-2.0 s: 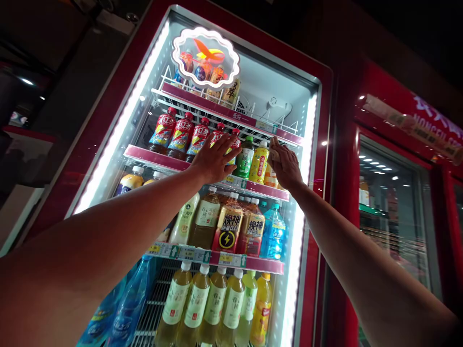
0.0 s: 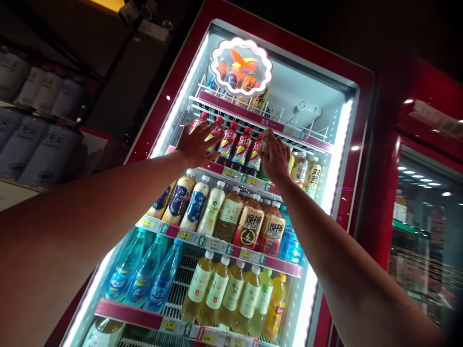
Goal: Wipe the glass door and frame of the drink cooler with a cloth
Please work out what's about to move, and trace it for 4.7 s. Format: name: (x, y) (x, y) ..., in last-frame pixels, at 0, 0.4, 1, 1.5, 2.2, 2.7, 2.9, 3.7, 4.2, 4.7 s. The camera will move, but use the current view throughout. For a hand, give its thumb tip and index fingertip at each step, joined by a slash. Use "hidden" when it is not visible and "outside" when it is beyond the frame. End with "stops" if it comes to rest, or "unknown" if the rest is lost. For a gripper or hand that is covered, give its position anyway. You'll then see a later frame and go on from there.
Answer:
small beige cloth: (267, 143) (261, 138) (236, 139) (229, 140) (220, 132) (209, 128) (205, 127) (195, 122) (183, 120) (173, 117)
left hand: (224, 151)/(224, 136) (217, 147)/(219, 135) (202, 139)/(212, 136) (196, 141)/(207, 137) (195, 142)/(198, 129) (187, 141)/(194, 131) (186, 140)/(192, 126) (184, 137)/(183, 120) (162, 129)/(175, 124) (161, 127)/(172, 110)
right hand: (263, 152)/(259, 138) (257, 147)/(254, 135) (237, 147)/(233, 131) (229, 149)/(226, 135) (218, 143)/(217, 130) (207, 141)/(203, 127) (205, 138)/(200, 126) (195, 133)/(190, 121) (182, 130)/(180, 116) (172, 132)/(169, 114)

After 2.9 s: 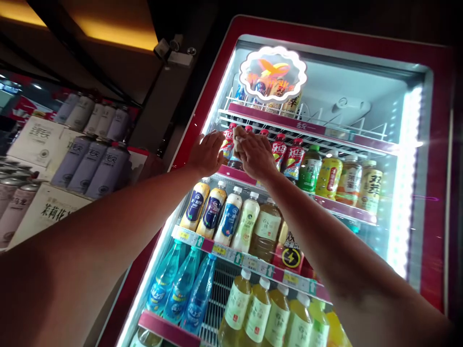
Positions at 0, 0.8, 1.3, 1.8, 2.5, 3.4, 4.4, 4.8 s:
small beige cloth: (239, 138) (229, 134) (217, 133) (207, 131) (199, 118) (215, 110) (222, 122) (230, 125)
left hand: (220, 152)/(225, 137) (218, 149)/(215, 132) (197, 143)/(208, 137) (196, 141)/(205, 124) (183, 141)/(193, 125) (196, 127)/(202, 113) (217, 129)/(218, 112) (223, 135)/(226, 117)
right hand: (239, 148)/(233, 137) (229, 144)/(223, 133) (216, 143)/(213, 129) (206, 145)/(203, 128) (196, 133)/(194, 115) (210, 121)/(213, 106) (220, 134)/(219, 121) (226, 139)/(225, 125)

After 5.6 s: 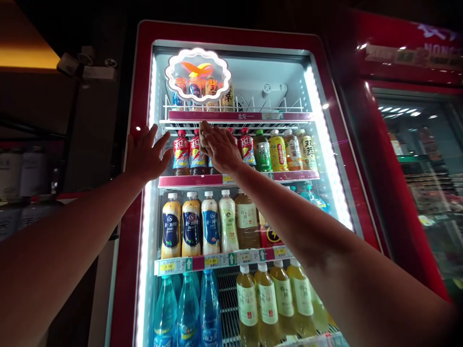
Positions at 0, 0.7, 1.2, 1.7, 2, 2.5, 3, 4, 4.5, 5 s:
small beige cloth: (205, 135) (213, 139) (219, 135) (230, 140) (237, 137) (244, 140) (250, 137) (269, 145) (278, 141) (289, 134)
left hand: (171, 150)/(169, 133) (207, 159)/(207, 139) (213, 162)/(211, 140) (213, 162)/(212, 140) (213, 161)/(210, 142) (213, 162)/(210, 142) (221, 159)/(215, 148) (250, 161)/(248, 142) (264, 159)/(259, 141) (280, 160)/(276, 143)
right hand: (206, 146)/(198, 131) (217, 149)/(208, 137) (225, 147)/(215, 133) (233, 150)/(223, 135) (240, 150)/(231, 133) (247, 150)/(238, 136) (252, 149)/(244, 134) (272, 152)/(263, 139) (282, 150)/(272, 136) (290, 145)/(281, 133)

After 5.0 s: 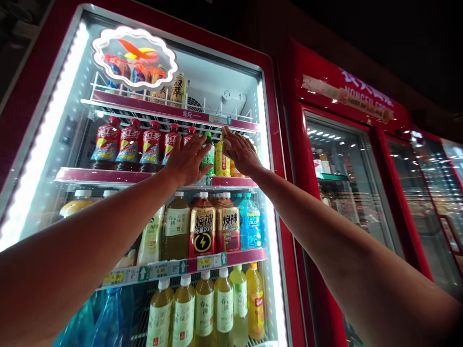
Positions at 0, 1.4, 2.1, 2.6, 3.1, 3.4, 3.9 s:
small beige cloth: (226, 140) (255, 143) (267, 148) (269, 144) (269, 136) stops
left hand: (211, 164)/(212, 146) (244, 155)/(228, 142) (249, 164)/(246, 145) (254, 159)/(245, 147) (249, 148)/(245, 145) (243, 146)/(243, 143) (232, 139)/(230, 128)
right hand: (226, 150)/(220, 137) (255, 153)/(250, 139) (267, 157)/(262, 142) (268, 151)/(264, 137) (267, 144)/(265, 130) (267, 142)/(266, 128) (265, 139)/(263, 128)

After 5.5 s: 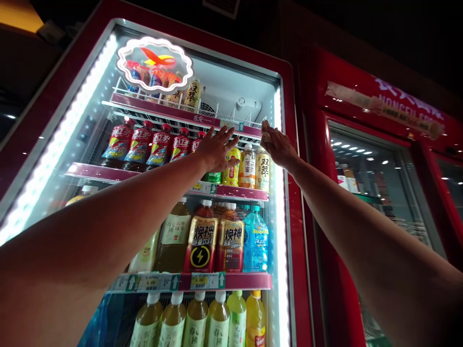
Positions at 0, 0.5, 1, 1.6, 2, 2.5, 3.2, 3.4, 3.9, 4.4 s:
small beige cloth: (265, 134) (256, 134) (247, 134) (243, 127) (236, 126) (226, 124) (215, 124) (209, 121) (194, 125) (189, 121)
left hand: (239, 161)/(237, 139) (233, 166)/(235, 142) (224, 152)/(223, 132) (223, 154)/(220, 134) (211, 155)/(214, 134) (203, 151)/(203, 132) (177, 142)/(181, 125) (170, 139)/(173, 122) (163, 141)/(164, 119) (162, 143)/(157, 117)

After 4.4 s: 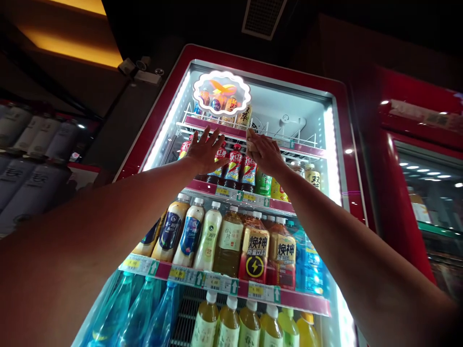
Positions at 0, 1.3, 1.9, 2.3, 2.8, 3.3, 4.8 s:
small beige cloth: (251, 140) (227, 133) (227, 136) (222, 132) (217, 130) (209, 130) (184, 124)
left hand: (229, 158)/(223, 136) (199, 154)/(192, 130) (209, 152)/(201, 131) (208, 152)/(202, 133) (195, 147)/(189, 130) (181, 143)/(184, 130) (158, 135)/(166, 122)
right hand: (251, 149)/(245, 135) (227, 142)/(223, 129) (227, 144)/(223, 128) (221, 140)/(217, 125) (216, 139)/(212, 129) (206, 139)/(203, 126) (179, 132)/(180, 122)

